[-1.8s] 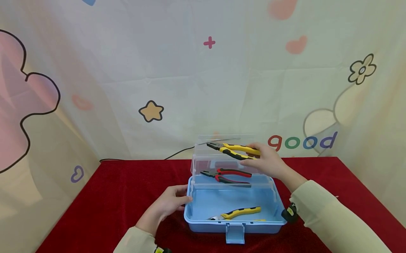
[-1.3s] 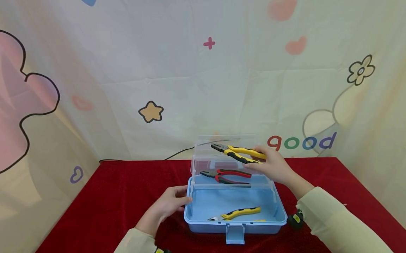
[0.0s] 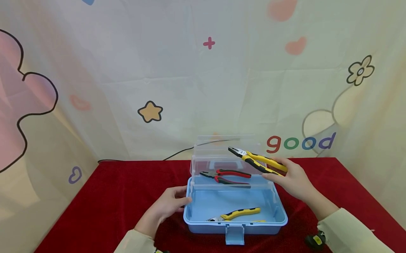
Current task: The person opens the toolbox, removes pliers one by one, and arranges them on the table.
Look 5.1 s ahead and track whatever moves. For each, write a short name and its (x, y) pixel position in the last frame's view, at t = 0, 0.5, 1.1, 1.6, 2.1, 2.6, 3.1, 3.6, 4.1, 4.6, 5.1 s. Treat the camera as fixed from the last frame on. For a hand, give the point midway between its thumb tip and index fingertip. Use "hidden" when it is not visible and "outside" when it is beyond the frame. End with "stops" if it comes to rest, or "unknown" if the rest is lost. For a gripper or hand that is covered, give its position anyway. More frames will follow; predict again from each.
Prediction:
yellow and black combination pliers: (254, 159) (264, 162) (271, 166) (279, 169) (289, 170) (297, 176) (302, 180) (307, 184) (310, 187) (309, 191) (307, 192)
right hand: (264, 164) (274, 168) (281, 172) (288, 175) (296, 177) (302, 182) (308, 186) (312, 188) (315, 190) (314, 194) (310, 196)

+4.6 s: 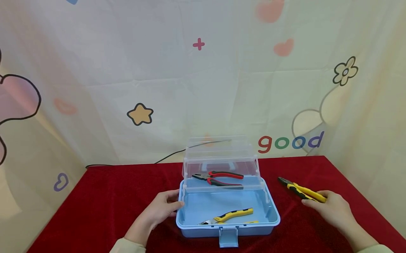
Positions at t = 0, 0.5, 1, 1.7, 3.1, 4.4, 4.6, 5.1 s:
yellow and black combination pliers: (300, 189) (297, 190) (295, 193) (294, 196) (295, 199) (300, 209) stops
right hand: (305, 192) (302, 195) (298, 203) (295, 209) (285, 190) (272, 180) (269, 179) (262, 178)

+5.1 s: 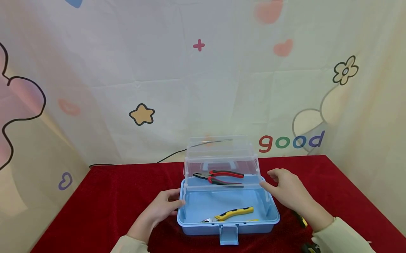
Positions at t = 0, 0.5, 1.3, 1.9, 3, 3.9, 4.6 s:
right hand: (263, 177) (256, 175) (243, 174) (235, 174) (223, 174) (229, 175) (233, 173)

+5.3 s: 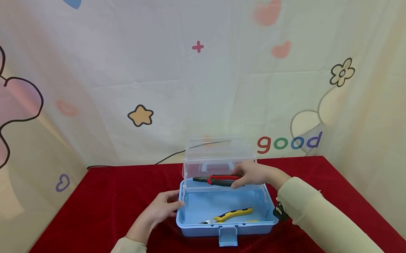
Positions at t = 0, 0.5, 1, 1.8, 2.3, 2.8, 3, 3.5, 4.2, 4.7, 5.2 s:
red and black pliers: (215, 180) (215, 179) (215, 179) (215, 178) (215, 178) (218, 177) (220, 176) (226, 174) (232, 175) (236, 177) (243, 178)
right hand: (231, 179) (227, 183) (227, 179) (226, 178) (226, 178) (230, 177) (232, 175) (237, 175) (243, 177) (247, 180) (253, 182)

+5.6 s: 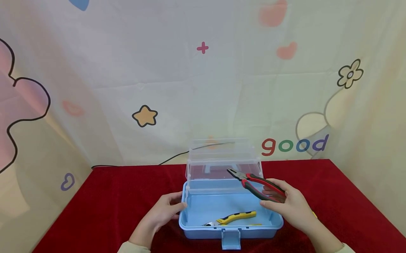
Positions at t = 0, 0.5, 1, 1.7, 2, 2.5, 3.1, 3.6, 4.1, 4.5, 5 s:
red and black pliers: (251, 181) (259, 183) (264, 185) (273, 186) (277, 186) (284, 187) (292, 188) (299, 188) (304, 188) (308, 188) (312, 187)
right hand: (261, 185) (267, 187) (273, 188) (280, 189) (284, 190) (291, 193) (297, 192) (304, 193) (309, 193) (313, 193) (316, 193)

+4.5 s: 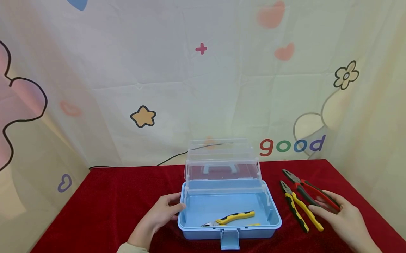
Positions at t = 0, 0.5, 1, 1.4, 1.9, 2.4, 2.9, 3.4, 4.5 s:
red and black pliers: (306, 188) (310, 187) (311, 187) (313, 187) (312, 189) (311, 190) (310, 191) (309, 192) (308, 196)
right hand: (310, 193) (313, 193) (314, 192) (314, 192) (315, 192) (314, 192) (313, 193) (313, 195) (312, 202)

